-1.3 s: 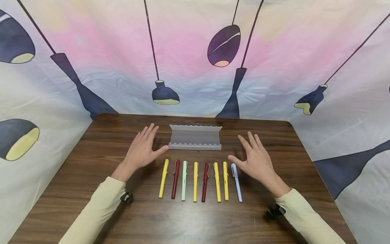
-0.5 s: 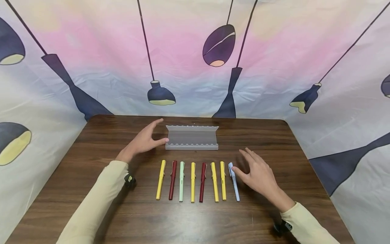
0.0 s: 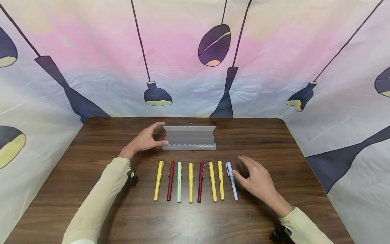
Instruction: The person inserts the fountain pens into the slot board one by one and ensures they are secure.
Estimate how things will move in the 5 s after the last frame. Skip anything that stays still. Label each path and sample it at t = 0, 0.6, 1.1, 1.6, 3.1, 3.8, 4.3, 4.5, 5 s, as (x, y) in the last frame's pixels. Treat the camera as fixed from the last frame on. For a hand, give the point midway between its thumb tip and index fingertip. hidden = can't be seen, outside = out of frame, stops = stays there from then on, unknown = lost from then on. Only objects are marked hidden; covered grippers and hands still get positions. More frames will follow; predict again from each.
light blue fountain pen: (232, 181) (232, 181) (232, 181) (233, 180) (233, 180) (233, 181) (236, 174) (237, 171) (234, 159)
right hand: (231, 165) (229, 166) (226, 168) (224, 168) (225, 169) (225, 171) (228, 165) (229, 162) (227, 150)

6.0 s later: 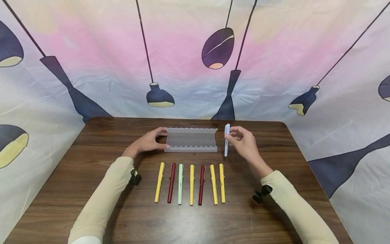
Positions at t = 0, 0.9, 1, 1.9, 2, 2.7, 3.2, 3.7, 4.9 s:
light blue fountain pen: (227, 140) (219, 131) (219, 131) (216, 134) stops
right hand: (222, 133) (215, 120) (215, 119) (212, 123) (211, 123) (210, 124) (210, 123) (211, 123) (217, 141)

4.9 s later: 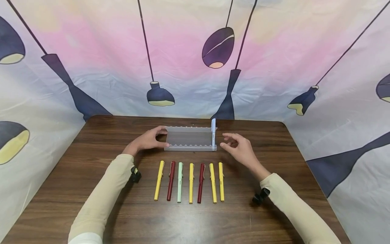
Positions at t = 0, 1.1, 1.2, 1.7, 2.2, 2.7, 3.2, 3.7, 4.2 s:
right hand: (217, 140) (216, 163) (216, 164) (214, 166) (213, 166) (212, 168) (214, 166) (216, 164) (214, 160)

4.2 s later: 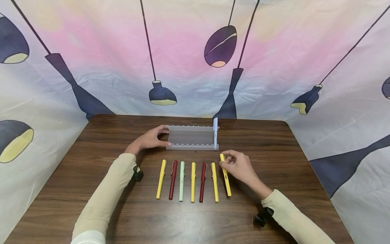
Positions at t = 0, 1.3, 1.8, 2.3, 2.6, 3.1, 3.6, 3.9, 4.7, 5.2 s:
yellow fountain pen: (225, 175) (219, 150) (216, 139) (215, 130) (214, 129) (212, 131) stops
right hand: (216, 159) (211, 136) (211, 127) (209, 118) (209, 116) (206, 120) stops

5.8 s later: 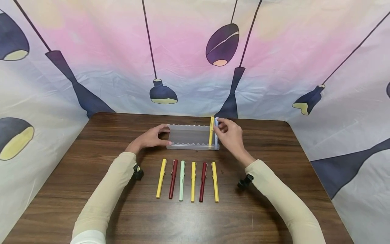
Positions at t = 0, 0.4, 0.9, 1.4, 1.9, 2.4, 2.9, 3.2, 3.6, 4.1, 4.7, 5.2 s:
yellow fountain pen: (215, 182) (215, 182) (215, 182) (215, 182) (215, 182) (215, 181) (216, 181) (217, 181) (217, 179) (217, 177) (214, 170) (212, 158)
right hand: (211, 124) (212, 133) (210, 149) (207, 162) (205, 165) (205, 167) (206, 167) (207, 167) (208, 165) (209, 162) (206, 154) (206, 142)

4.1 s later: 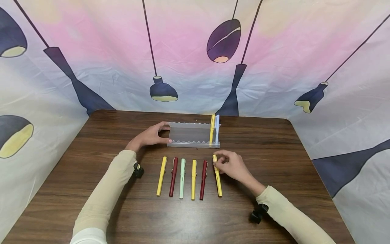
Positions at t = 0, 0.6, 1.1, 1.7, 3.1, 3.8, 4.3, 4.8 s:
yellow fountain pen: (218, 176) (214, 169) (213, 157) (211, 143) (209, 128) (207, 130) stops
right hand: (209, 160) (207, 153) (207, 141) (206, 127) (205, 115) (202, 118) stops

